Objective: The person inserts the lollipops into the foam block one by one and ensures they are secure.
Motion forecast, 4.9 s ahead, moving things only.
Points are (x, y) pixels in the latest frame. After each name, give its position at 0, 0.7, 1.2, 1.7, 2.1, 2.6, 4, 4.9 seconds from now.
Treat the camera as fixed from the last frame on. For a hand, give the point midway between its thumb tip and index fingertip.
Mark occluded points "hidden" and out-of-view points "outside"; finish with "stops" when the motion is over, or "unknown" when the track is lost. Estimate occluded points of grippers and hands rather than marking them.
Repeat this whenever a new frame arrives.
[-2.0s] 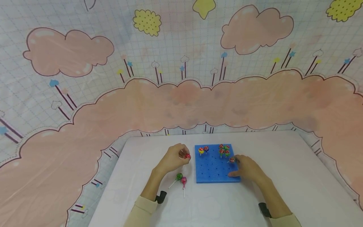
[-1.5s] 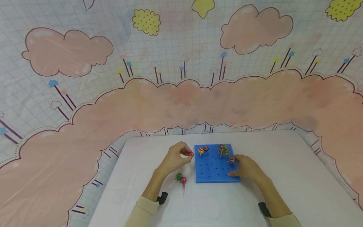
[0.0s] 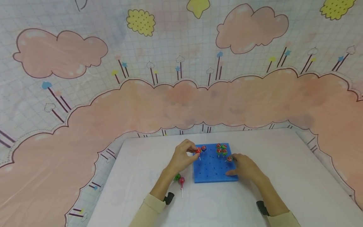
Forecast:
left hand: (195, 153) (198, 154) (199, 154) (199, 154) (200, 155) (200, 156) (185, 156) (178, 176)

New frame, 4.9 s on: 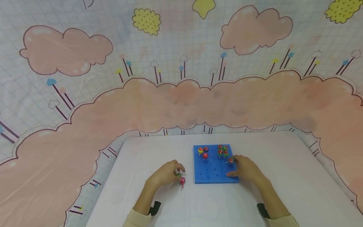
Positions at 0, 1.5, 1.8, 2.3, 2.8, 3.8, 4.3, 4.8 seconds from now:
green lollipop: (178, 175) (178, 175) (178, 173) (180, 167) (186, 157) (190, 155) (193, 156) (197, 156)
left hand: (179, 176) (175, 175) (175, 173) (177, 167) (184, 158) (188, 156) (190, 156) (194, 157)

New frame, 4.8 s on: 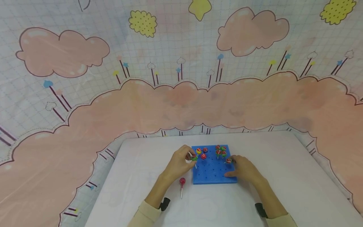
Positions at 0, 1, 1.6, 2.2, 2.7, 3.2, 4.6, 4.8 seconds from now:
left hand: (192, 159) (195, 160) (195, 158) (195, 163) (193, 163) (184, 171) (179, 187) (180, 188)

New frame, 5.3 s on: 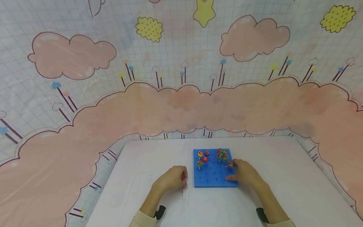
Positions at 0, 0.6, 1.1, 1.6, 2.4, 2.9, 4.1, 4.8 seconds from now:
pink lollipop: (185, 182) (186, 173) (189, 162) (192, 159) (199, 157) (203, 158) (207, 161) (206, 162)
left hand: (183, 182) (185, 174) (187, 164) (190, 159) (196, 157) (201, 158) (204, 162) (203, 164)

